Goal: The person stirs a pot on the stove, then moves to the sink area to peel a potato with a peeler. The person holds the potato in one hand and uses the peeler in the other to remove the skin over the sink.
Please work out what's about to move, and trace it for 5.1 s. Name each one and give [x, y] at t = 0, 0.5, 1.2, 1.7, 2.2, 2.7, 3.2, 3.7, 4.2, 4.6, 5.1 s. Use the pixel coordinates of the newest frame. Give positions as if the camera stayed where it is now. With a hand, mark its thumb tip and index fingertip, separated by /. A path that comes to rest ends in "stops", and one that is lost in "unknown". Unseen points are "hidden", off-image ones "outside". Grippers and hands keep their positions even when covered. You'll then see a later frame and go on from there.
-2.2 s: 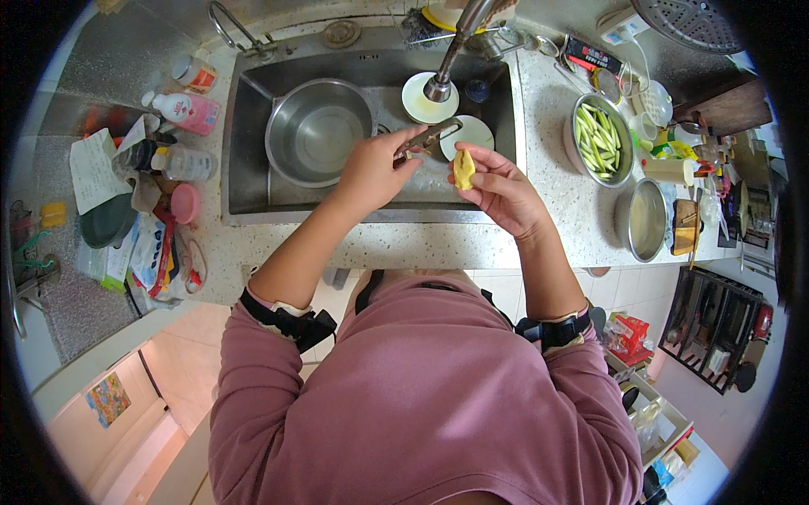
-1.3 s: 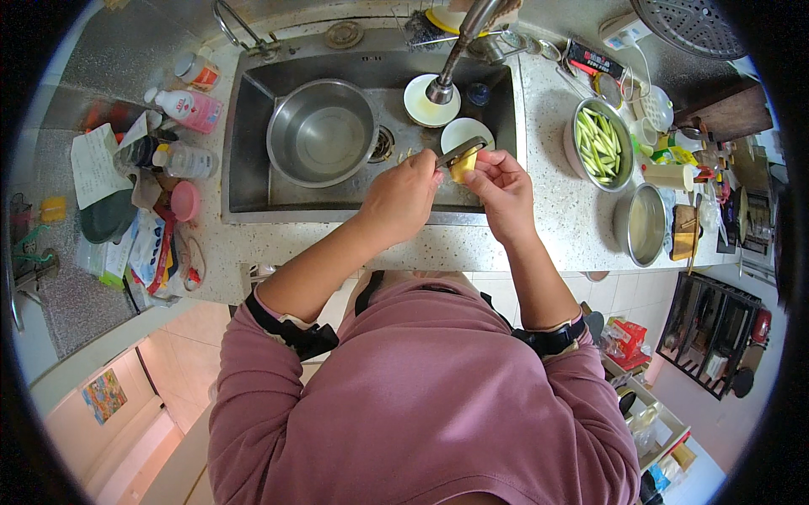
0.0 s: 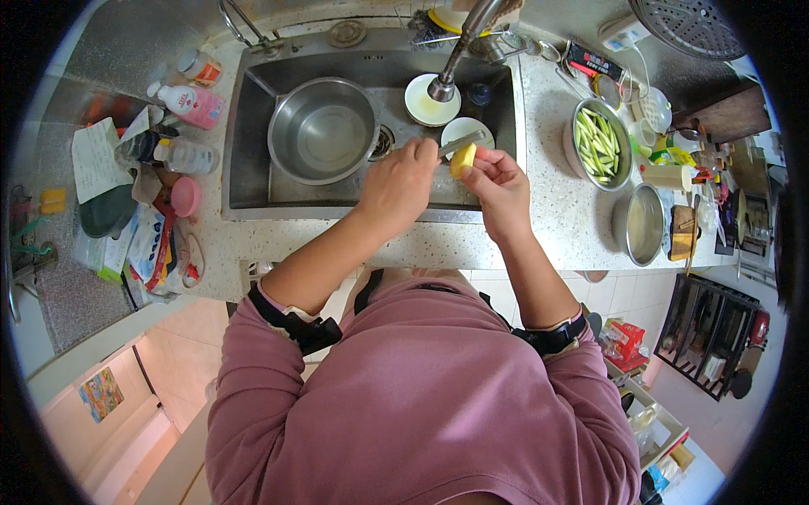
metal peeler: [454, 145] [429, 121] [451, 156] [451, 154] [421, 128] [443, 143] [437, 137] [453, 151] [459, 152] [407, 142] [440, 137]
small yellow potato piece: [463, 159] [470, 155] [473, 152] [471, 158] [468, 157] [459, 153] [467, 152] [464, 164] [469, 168] [473, 178] [461, 163]
left hand: [436, 164]/[423, 157] [422, 144]/[413, 138] [434, 179]/[424, 175] [429, 175]/[419, 172] [404, 150]/[396, 149] [428, 164]/[419, 158] [422, 159]/[413, 153] [434, 170]/[426, 165] [442, 168]/[432, 164] [397, 159]/[388, 160] [451, 172]/[442, 162]
right hand: [465, 172]/[471, 153] [479, 163]/[470, 142] [470, 165]/[480, 137] [471, 169]/[478, 143] [466, 172]/[473, 149] [467, 157]/[462, 141] [483, 149]/[467, 143] [479, 156]/[456, 154] [479, 165]/[460, 160] [488, 176]/[472, 165] [472, 169]/[468, 151]

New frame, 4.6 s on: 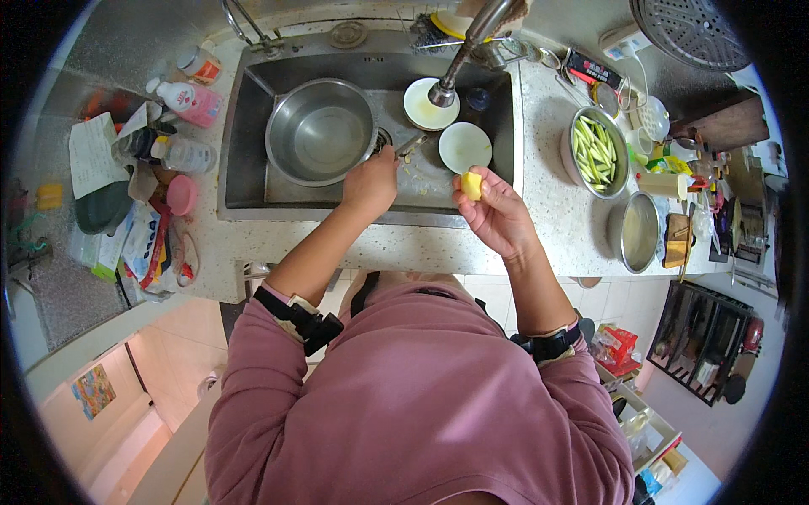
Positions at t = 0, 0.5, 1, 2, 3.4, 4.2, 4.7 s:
metal peeler: [406, 146] [439, 142] [439, 149] [438, 170] [385, 135] [390, 148] [470, 159]
small yellow potato piece: [471, 184] [460, 170] [466, 167] [459, 174] [470, 170] [476, 177] [565, 244]
left hand: [395, 163]/[386, 164] [450, 178]/[441, 168] [436, 175]/[427, 164] [425, 183]/[414, 177] [387, 154]/[382, 143] [386, 165]/[382, 163] [465, 188]/[462, 187]
right hand: [486, 184]/[470, 172] [470, 176]/[467, 157] [474, 173]/[469, 156] [463, 177]/[458, 163] [465, 184]/[482, 166] [474, 182]/[481, 166] [566, 249]/[569, 236]

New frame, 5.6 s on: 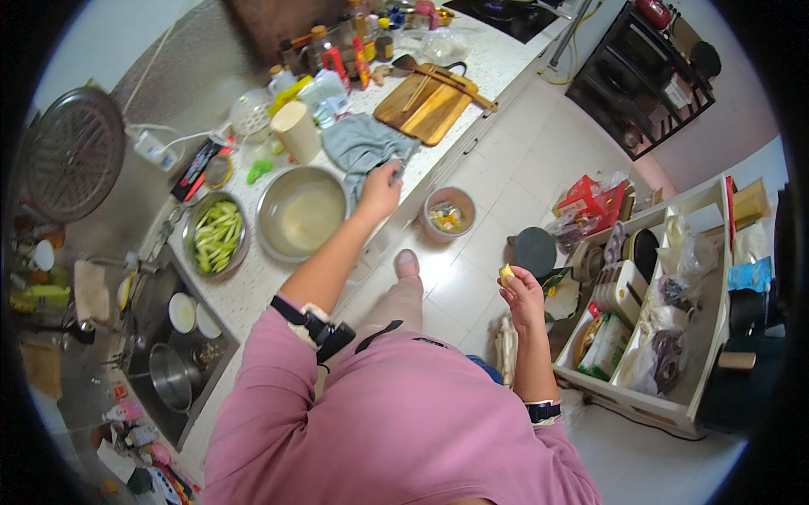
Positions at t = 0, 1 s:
small yellow potato piece: [506, 274] [456, 116]
left hand: [399, 181]/[398, 161] [286, 26]/[281, 19]
right hand: [509, 278]/[511, 270] [460, 119]/[458, 113]

